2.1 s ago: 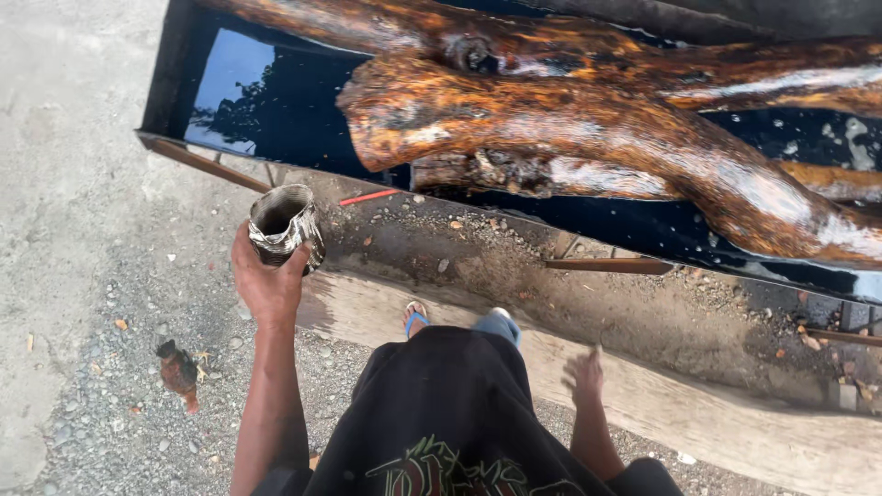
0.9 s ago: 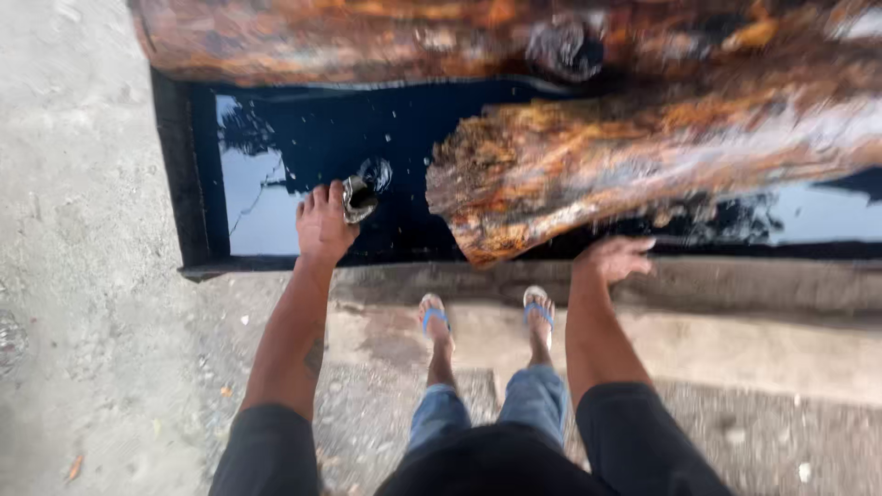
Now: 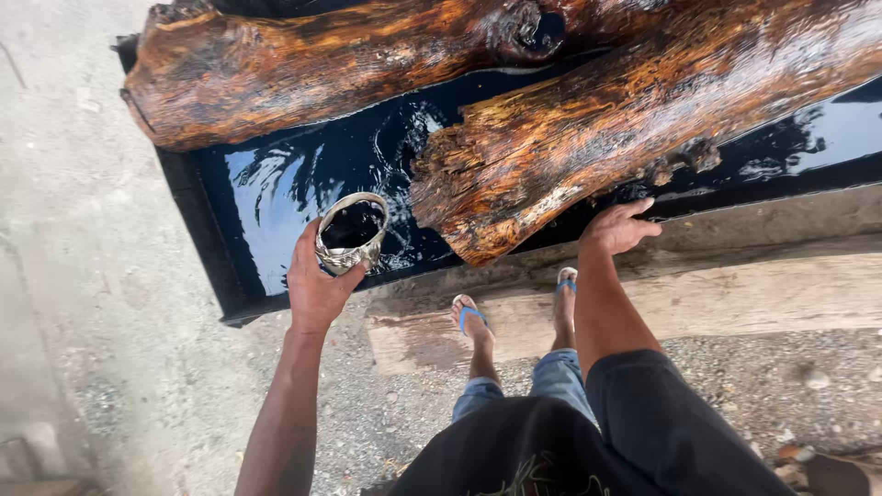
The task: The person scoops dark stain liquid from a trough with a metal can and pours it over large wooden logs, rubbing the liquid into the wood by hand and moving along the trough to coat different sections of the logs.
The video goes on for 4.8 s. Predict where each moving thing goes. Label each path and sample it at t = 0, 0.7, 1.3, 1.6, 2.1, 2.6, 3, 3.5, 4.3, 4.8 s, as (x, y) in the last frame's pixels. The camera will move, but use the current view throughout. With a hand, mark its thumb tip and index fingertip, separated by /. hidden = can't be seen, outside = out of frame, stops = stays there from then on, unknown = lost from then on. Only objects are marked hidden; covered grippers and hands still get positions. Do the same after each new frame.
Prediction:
dented metal can: (351, 234) (393, 214) (474, 160) (568, 110) (850, 6) outside (321, 211) (348, 212) (194, 120) (118, 86)
left hand: (363, 264)/(319, 219) (384, 254)/(363, 177) (448, 210)/(451, 103) (540, 159)/(564, 38) (804, 49)/outside (458, 65)/outside (330, 239)/(299, 193) (354, 234)/(333, 194) (222, 144)/(142, 116) (144, 107)/(62, 73)
right hand: (650, 198)/(648, 220) (635, 196)/(632, 221) (624, 198)/(628, 223) (614, 202)/(623, 219) (614, 201)/(633, 218) (622, 201)/(640, 220) (629, 202)/(647, 228) (638, 208)/(651, 231) (641, 270)/(642, 219) (608, 274)/(632, 216)

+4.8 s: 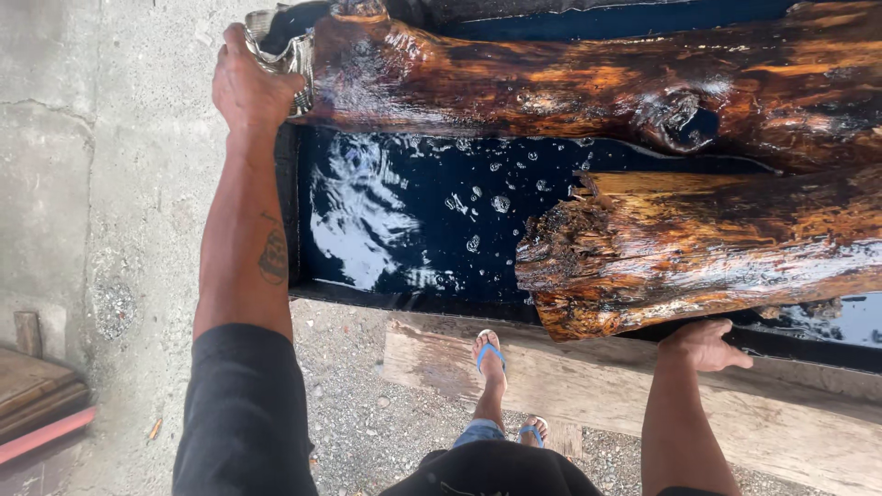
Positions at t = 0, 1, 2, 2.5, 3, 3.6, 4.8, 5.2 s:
dented metal can: (283, 58) (539, 97) (439, 242) (395, 204) (305, 104) (399, 175) (717, 105) outside
left hand: (296, 82)/(241, 33) (520, 130)/(537, 66) (450, 254)/(416, 223) (411, 222)/(371, 201) (323, 126)/(268, 91) (400, 202)/(381, 156) (684, 135)/(724, 59) outside
right hand: (671, 381)/(715, 332) (716, 326)/(738, 358) (731, 323)/(743, 350) (769, 360)/(751, 334) (775, 352)/(744, 346) (729, 327)/(738, 347) (698, 320)/(705, 347) (701, 318)/(706, 343)

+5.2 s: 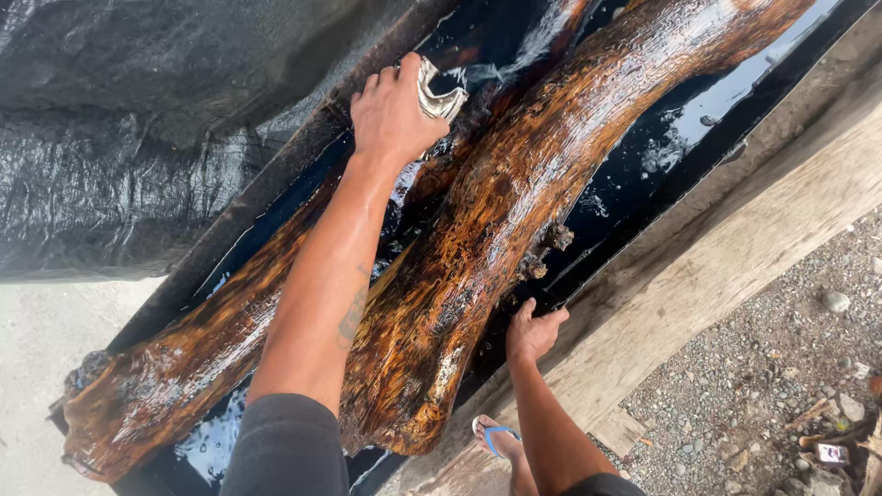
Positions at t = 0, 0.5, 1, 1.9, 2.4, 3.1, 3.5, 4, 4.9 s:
dented metal can: (438, 91) (328, 273) (344, 399) (340, 231) (342, 232) (349, 429) (336, 429) (281, 492) (611, 323)
left hand: (436, 126)/(413, 62) (338, 304)/(292, 264) (347, 416)/(332, 386) (344, 262)/(310, 214) (352, 270)/(302, 222) (345, 449)/(329, 416) (358, 443)/(312, 430) outside (622, 376)/(542, 291)
right hand: (532, 298)/(555, 308) (533, 299)/(561, 306) (540, 296)/(569, 304) (536, 299)/(558, 306) (531, 300)/(558, 308) (538, 294)/(565, 300) (533, 292)/(561, 301) (510, 347)/(521, 326) (615, 356)/(590, 273)

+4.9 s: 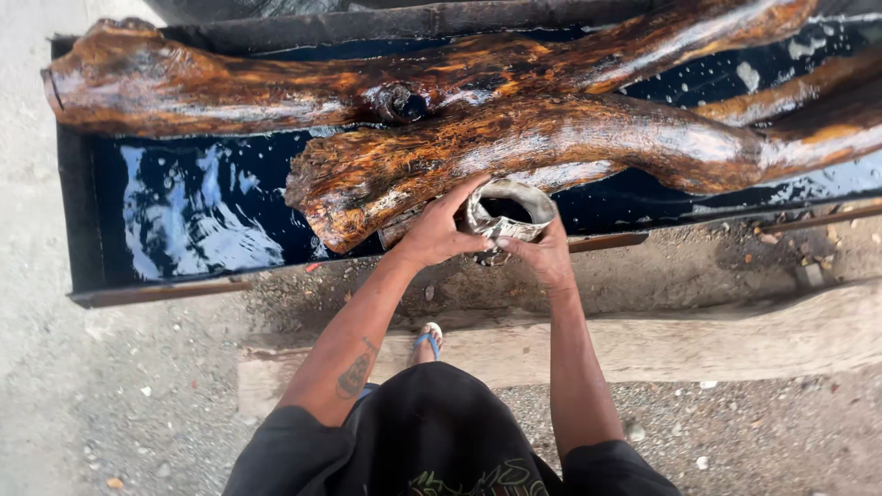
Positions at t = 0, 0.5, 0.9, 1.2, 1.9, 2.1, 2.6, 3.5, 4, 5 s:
dented metal can: (507, 219) (537, 169) (503, 163) (482, 164) (414, 153) (411, 151) (326, 221) (355, 167) (483, 237) (600, 247)
left hand: (492, 246)/(486, 171) (319, 353)/(285, 331) (309, 460)/(283, 472) (309, 387)/(288, 387) (278, 415)/(259, 417) (274, 399)/(255, 392) (315, 275)/(270, 211) (352, 215)/(313, 149) (463, 282)/(456, 235) (608, 288)/(569, 248)
right hand: (495, 243)/(516, 190) (524, 183)/(561, 154) (496, 183)/(529, 139) (474, 185)/(507, 132) (408, 178)/(438, 123) (395, 173)/(438, 130) (323, 235)/(346, 206) (376, 171)/(354, 173) (474, 236)/(486, 237) (607, 259)/(614, 233)

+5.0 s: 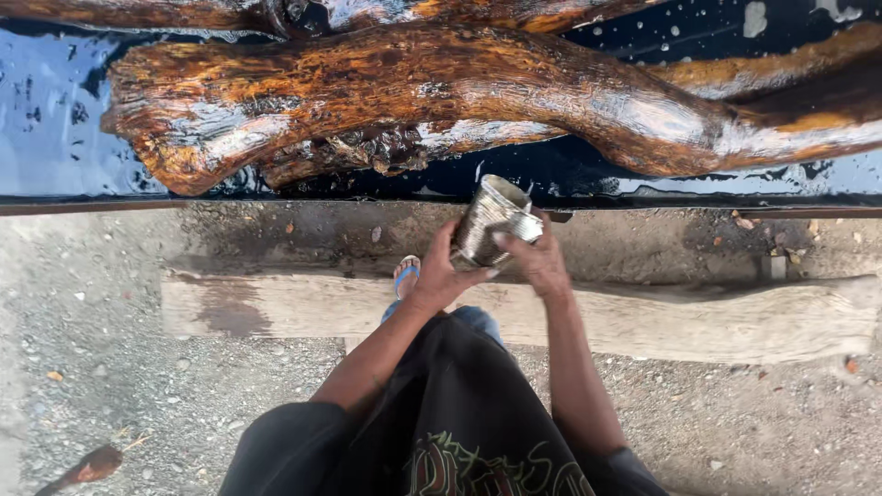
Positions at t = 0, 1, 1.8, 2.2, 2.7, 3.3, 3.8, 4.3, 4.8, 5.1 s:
dented metal can: (495, 223) (528, 169) (453, 160) (525, 177) (514, 176) (626, 154) (610, 102) (565, 157) (541, 173) (520, 171)
left hand: (489, 272)/(461, 219) (334, 179)/(333, 210) (342, 180)/(339, 202) (345, 184)/(341, 215) (340, 184)/(333, 215) (349, 184)/(340, 210) stops
right hand: (496, 240)/(521, 208) (537, 189)/(540, 146) (463, 186)/(465, 129) (538, 200)/(537, 154) (525, 193)/(523, 150) (620, 176)/(669, 128) (601, 119)/(629, 51) (571, 187)/(590, 127) (555, 193)/(549, 150) (532, 191)/(523, 149)

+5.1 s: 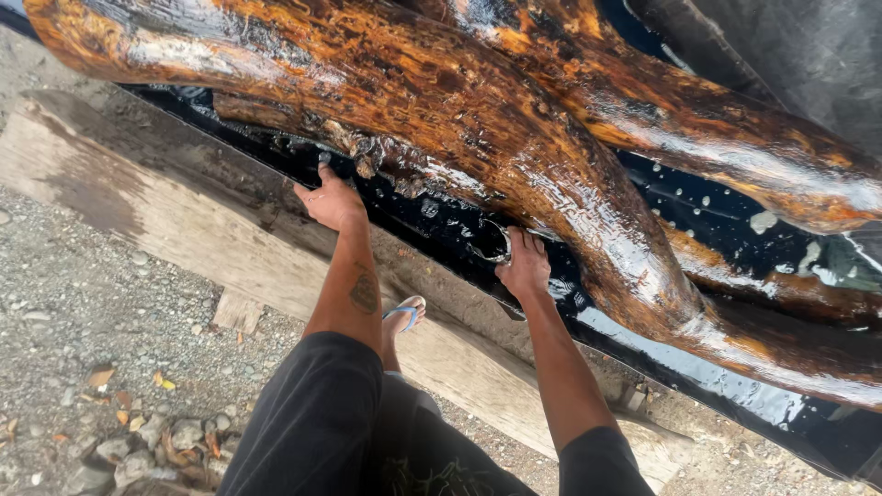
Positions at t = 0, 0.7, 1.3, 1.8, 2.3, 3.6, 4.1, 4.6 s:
dented metal can: (496, 242) (562, 238) (601, 237) (605, 305) (506, 260) (611, 317) (601, 301) (499, 266)
left hand: (317, 159)/(292, 185) (320, 156)/(294, 182) (318, 157)/(292, 183) (308, 156)/(277, 181) (302, 161)/(274, 186) (299, 159)/(273, 181) (307, 157)/(281, 176) (331, 194)/(293, 175)
right hand: (496, 268)/(511, 225) (559, 259)/(602, 216) (623, 240)/(649, 236) (621, 310)/(603, 305) (507, 289)/(524, 250) (635, 337)/(633, 326) (612, 315)/(601, 306) (504, 299)/(521, 259)

